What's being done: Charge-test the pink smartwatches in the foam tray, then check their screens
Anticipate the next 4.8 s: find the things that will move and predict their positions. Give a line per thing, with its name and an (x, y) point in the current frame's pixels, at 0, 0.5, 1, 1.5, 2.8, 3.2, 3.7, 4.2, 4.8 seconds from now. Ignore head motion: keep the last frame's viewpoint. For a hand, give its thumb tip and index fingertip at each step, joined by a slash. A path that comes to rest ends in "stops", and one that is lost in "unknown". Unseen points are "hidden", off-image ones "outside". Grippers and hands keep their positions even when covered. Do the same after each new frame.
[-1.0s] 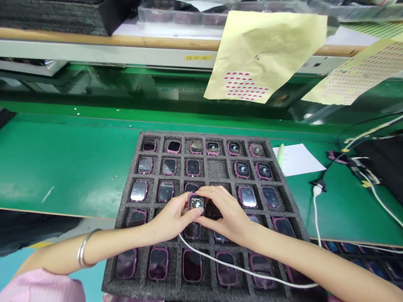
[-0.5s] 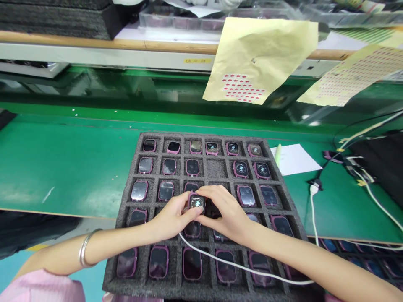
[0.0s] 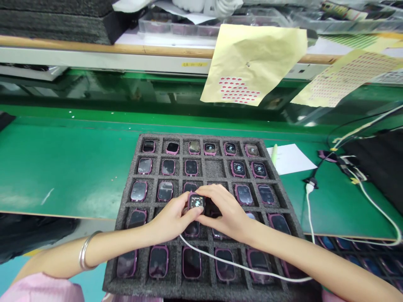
black charging dock with white cable: (195, 206) (184, 199) (180, 197) (181, 202) (182, 204) (181, 202) (166, 196) (160, 193) (166, 204)
pink smartwatch: (196, 203) (215, 166) stops
pink smartwatch: (191, 168) (191, 168) (191, 191) (183, 199) (183, 201) (186, 199) (186, 180) (187, 164) (187, 164)
pink smartwatch: (168, 167) (168, 167) (168, 167) (168, 167) (168, 167) (168, 167) (167, 165) (166, 193) (165, 201)
left hand: (202, 209)/(202, 204) (193, 214)/(193, 203) (195, 218)/(193, 200) (191, 200)/(193, 197) (189, 203)/(191, 200) (190, 207)/(192, 198) (173, 209)/(175, 201) (171, 207)/(173, 197) (174, 204)/(176, 201)
right hand: (195, 213)/(196, 196) (204, 170)/(203, 158) (189, 196)/(188, 179) (186, 205)/(180, 191) (183, 208)/(181, 193) (185, 206)/(182, 190) (171, 172)/(172, 162) (173, 199)/(163, 184) (168, 211)/(161, 195)

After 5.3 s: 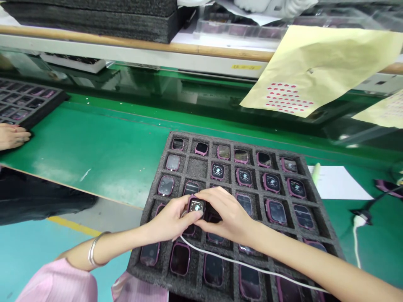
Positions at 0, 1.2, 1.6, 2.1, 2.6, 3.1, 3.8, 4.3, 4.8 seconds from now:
black charging dock with white cable: (195, 209) (190, 202) (179, 200) (178, 194) (175, 195) (170, 189) (171, 189) (167, 198) (168, 203)
pink smartwatch: (197, 206) (197, 200) (194, 164) stops
pink smartwatch: (173, 163) (173, 163) (173, 163) (180, 163) (184, 188) (184, 191) (180, 181) (184, 200) (183, 211)
left hand: (203, 211)/(204, 204) (204, 216)/(204, 204) (187, 210)/(186, 205) (186, 206)/(188, 198) (189, 207)/(189, 192) (186, 210)/(181, 189) (184, 203)/(183, 191) (182, 209)/(178, 203) (190, 219)/(174, 207)
right hand: (196, 217)/(194, 197) (197, 204)/(196, 188) (185, 169)/(183, 158) (180, 173)/(179, 160) (187, 196)/(183, 182) (186, 197)/(180, 179) (181, 191)/(177, 173) (188, 208)/(179, 194) (189, 225)/(179, 203)

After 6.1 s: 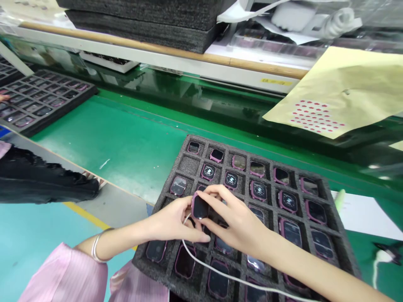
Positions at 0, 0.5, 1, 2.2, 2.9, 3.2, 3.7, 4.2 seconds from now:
black charging dock with white cable: (195, 210) (195, 214) (197, 215) (199, 211) (202, 204) (202, 204) (199, 203) (198, 207)
pink smartwatch: (200, 206) (198, 212) (198, 212) (201, 208) (194, 148) (192, 152) stops
pink smartwatch: (178, 185) (178, 185) (178, 185) (178, 185) (178, 185) (178, 185) (186, 171) (199, 204)
gray foam compartment tray: (241, 218) (241, 218) (242, 215) (244, 199) stops
left hand: (211, 238)/(211, 211) (211, 219)/(207, 217) (209, 215)/(205, 217) (208, 214)/(207, 215) (211, 219)/(210, 205) (209, 218)/(210, 205) (208, 220)/(205, 211) (207, 209)/(208, 205)
right hand: (206, 213)/(195, 196) (205, 216)/(196, 198) (206, 292)/(198, 276) (198, 220)/(198, 201) (190, 153)/(193, 144) (191, 159)/(190, 149) (188, 177)/(192, 167) (203, 210)/(197, 197)

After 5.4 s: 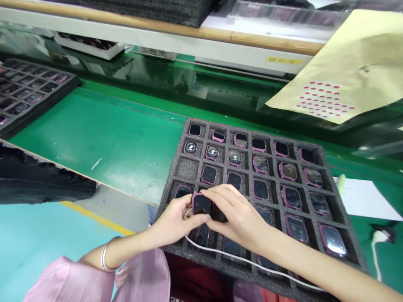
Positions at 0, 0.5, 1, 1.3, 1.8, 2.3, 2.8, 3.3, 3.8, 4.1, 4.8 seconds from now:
black charging dock with white cable: (200, 208) (199, 211) (199, 211) (203, 204) (205, 204) (199, 204) (204, 211) (202, 213) (202, 215) stops
pink smartwatch: (201, 205) (200, 208) (200, 207) (201, 168) (190, 170) stops
pink smartwatch: (209, 174) (209, 174) (209, 174) (209, 174) (210, 173) (209, 204) (205, 208) (203, 209) (204, 212) stops
left hand: (210, 217)/(209, 205) (208, 213)/(207, 211) (209, 213)/(209, 207) (218, 234)/(213, 205) (215, 227)/(211, 209) (218, 229)/(215, 207) (213, 212)/(215, 208) (211, 216)/(212, 209) (212, 217)/(214, 212) (212, 221)/(213, 216) (212, 220)/(212, 218)
right hand: (205, 212)/(199, 195) (203, 216)/(197, 197) (205, 216)/(199, 198) (199, 177)/(201, 163) (208, 178)/(209, 169) (213, 210)/(208, 193) (207, 218)/(201, 201) (205, 220)/(202, 203) (203, 223)/(202, 202) (203, 228)/(202, 205) (201, 228)/(202, 207)

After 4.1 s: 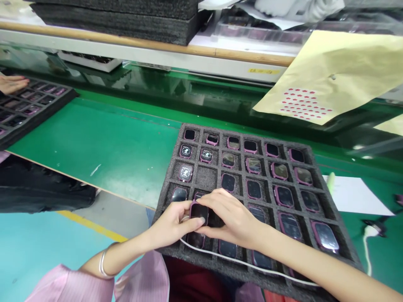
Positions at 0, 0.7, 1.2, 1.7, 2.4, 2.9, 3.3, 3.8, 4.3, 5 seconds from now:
left hand: (206, 219)/(207, 215) (206, 219)/(206, 217) (206, 214)/(205, 217) (196, 215)/(199, 218) (202, 215)/(203, 213) stops
right hand: (197, 227)/(196, 205) (196, 227)/(196, 207) (194, 225)/(195, 201) (202, 212)/(190, 200) (196, 227)/(191, 200) (196, 226)/(194, 203) (197, 223)/(194, 203) (199, 219)/(196, 201) stops

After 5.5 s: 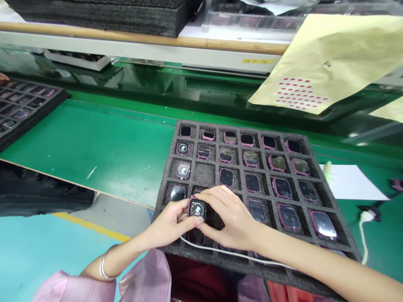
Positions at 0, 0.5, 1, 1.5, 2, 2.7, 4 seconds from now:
black charging dock with white cable: (196, 212) (196, 212) (192, 210) (194, 213) (195, 212) (196, 212) (217, 207)
pink smartwatch: (197, 210) (197, 210) (198, 206) (196, 210) (196, 210) (196, 209) (225, 205)
left hand: (203, 217)/(205, 210) (204, 219)/(204, 212) (206, 219)/(206, 209) (203, 215)/(202, 213) (203, 214)/(206, 209) (203, 213)/(205, 211) (229, 212)/(225, 217)
right hand: (198, 218)/(195, 199) (200, 216)/(195, 198) (202, 213)/(196, 196) (197, 217)/(191, 198) (198, 219)/(193, 197) (196, 225)/(193, 196) (229, 215)/(221, 191)

